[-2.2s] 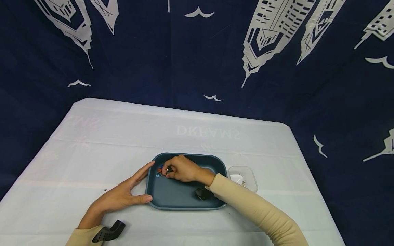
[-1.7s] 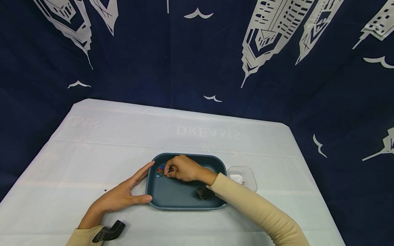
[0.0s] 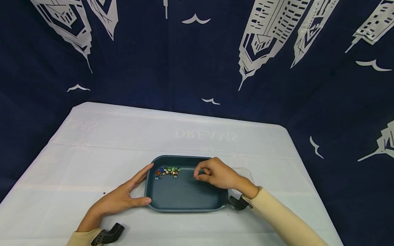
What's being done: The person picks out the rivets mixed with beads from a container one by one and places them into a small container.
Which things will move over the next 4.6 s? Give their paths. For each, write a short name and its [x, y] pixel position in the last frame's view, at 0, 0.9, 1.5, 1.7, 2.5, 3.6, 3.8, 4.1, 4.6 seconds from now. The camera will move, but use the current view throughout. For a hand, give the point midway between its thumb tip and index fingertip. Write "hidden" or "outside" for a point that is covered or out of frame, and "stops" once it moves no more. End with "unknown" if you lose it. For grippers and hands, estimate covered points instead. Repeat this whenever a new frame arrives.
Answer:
small metal rivet: [195, 178] [221, 179] [231, 180] [234, 180] [236, 179] hidden hidden hidden hidden
right hand: [199, 178] [225, 180] [235, 181] [238, 182] [240, 181] [221, 174] [215, 173] [207, 173] [195, 172]

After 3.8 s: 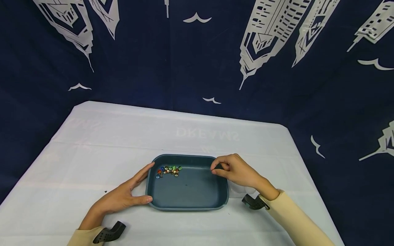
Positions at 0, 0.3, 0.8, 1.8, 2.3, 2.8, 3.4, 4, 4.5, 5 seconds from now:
small metal rivet: hidden hidden hidden hidden hidden hidden hidden [162, 174] [164, 172] [172, 169]
light blue shiny bead: [158, 176] [158, 176] [158, 176] [158, 176] [158, 176] [158, 176] [156, 182] [155, 192] [159, 203] [173, 204]
right hand: [216, 172] [208, 173] [196, 171] [174, 176] [168, 176] [166, 176] [166, 176] [166, 174] [168, 173] [176, 170]

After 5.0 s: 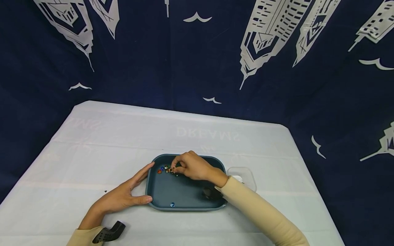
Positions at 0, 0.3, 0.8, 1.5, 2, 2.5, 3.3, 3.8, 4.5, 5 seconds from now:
small metal rivet: [172, 169] [178, 167] [186, 166] [199, 165] [207, 165] [215, 167] [231, 168] [235, 171] hidden hidden
light blue shiny bead: [172, 204] [178, 205] [179, 204] [171, 205] [163, 204] stops
right hand: [176, 170] [182, 168] [191, 167] [203, 166] [211, 166] [219, 168] [234, 170] [239, 173] stops

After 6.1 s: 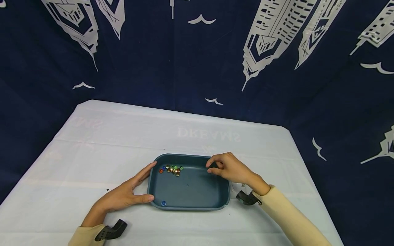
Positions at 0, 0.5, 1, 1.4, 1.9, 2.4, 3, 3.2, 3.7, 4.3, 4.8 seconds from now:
right hand: [211, 170] [200, 170] [189, 172] [182, 172] [176, 172] stops

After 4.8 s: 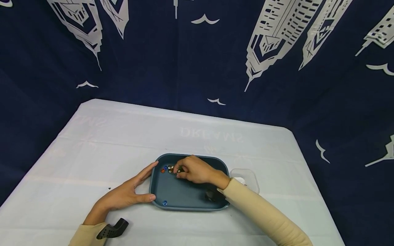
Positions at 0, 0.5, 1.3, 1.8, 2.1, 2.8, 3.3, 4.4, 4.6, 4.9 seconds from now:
small metal rivet: [175, 174] [183, 171] [196, 171] [209, 170] [216, 169] [231, 171] [237, 172] hidden hidden hidden
right hand: [179, 174] [187, 172] [200, 172] [213, 172] [219, 170] [235, 172] [241, 174] [235, 172] [231, 171] [222, 171]

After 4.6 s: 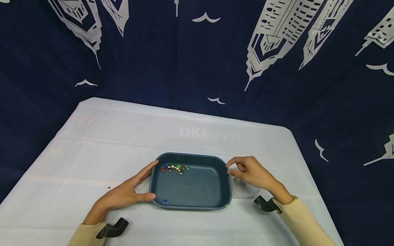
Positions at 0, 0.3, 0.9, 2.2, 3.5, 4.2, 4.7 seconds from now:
gold shiny bead: [180, 173] [180, 173] [180, 173] [180, 173] hidden [181, 180] [178, 191]
right hand: [231, 171] [223, 170] [209, 168] [183, 170] [182, 172] stops

